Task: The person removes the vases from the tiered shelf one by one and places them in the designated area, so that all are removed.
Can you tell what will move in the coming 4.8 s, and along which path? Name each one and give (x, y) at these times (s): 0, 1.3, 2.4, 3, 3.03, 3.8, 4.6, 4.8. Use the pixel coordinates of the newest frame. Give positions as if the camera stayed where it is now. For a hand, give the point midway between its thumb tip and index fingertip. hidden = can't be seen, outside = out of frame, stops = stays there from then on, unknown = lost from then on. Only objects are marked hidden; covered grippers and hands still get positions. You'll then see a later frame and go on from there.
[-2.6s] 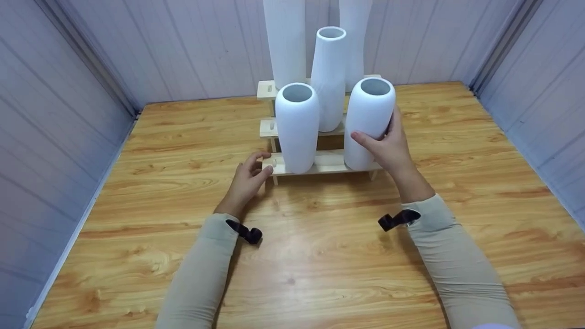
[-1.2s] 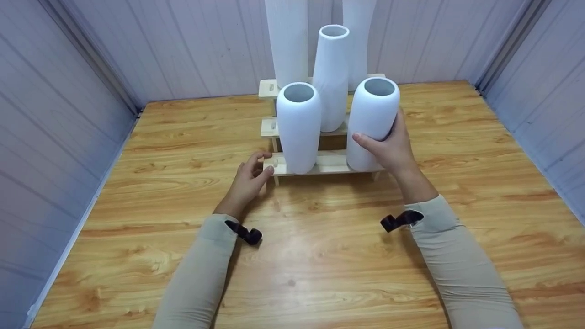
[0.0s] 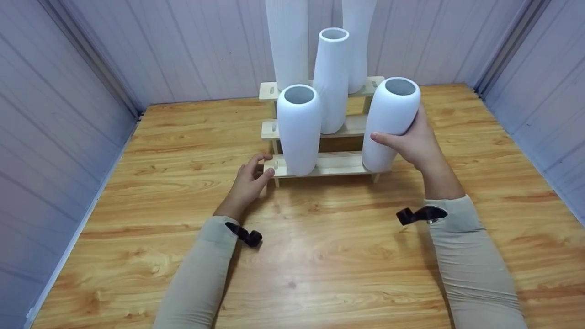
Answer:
white rounded ceramic vase: (390, 123) (404, 122) (426, 114) (421, 121) (421, 122) (418, 124) (417, 122) (415, 120)
right hand: (384, 113) (398, 112) (418, 105) (415, 110) (414, 110) (414, 114) stops

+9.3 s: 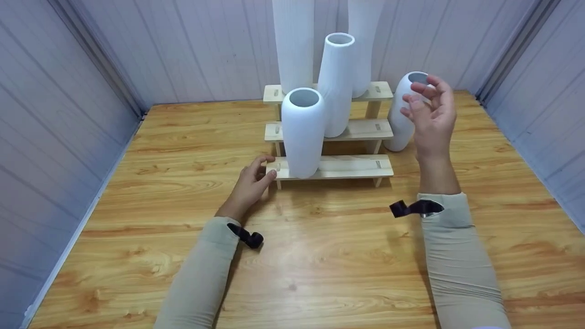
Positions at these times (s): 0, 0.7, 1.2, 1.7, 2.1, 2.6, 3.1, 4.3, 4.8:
right hand: (416, 85) (371, 101) (355, 110) (344, 118) (336, 123) (329, 128) (324, 133) (311, 144) (308, 145)

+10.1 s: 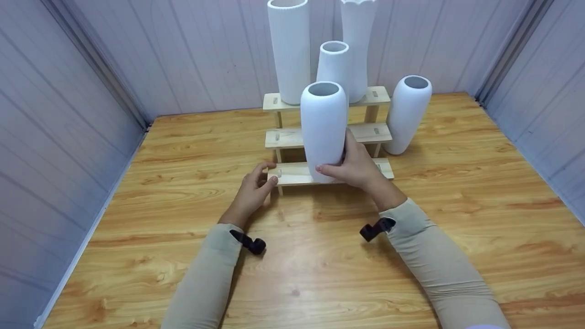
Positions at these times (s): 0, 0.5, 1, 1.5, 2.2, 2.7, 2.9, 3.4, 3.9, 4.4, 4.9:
white rounded ceramic vase: hidden (340, 121) (348, 116) (357, 112) (370, 106) (378, 102) (382, 101) (393, 98) (400, 95) (406, 94) (412, 92)

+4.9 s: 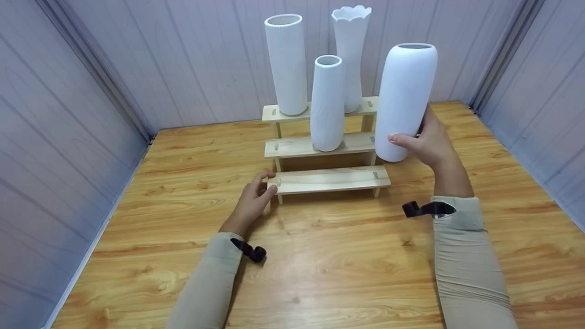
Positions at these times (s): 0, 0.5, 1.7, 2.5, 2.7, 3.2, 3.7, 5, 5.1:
white rounded ceramic vase: (404, 101) (414, 99) (438, 96) (443, 102) (443, 105) (445, 110) (442, 115) (439, 124) (439, 124)
right hand: (394, 117) (404, 114) (426, 109) (433, 112) (434, 115) (435, 120) (434, 123) (432, 132) (431, 132)

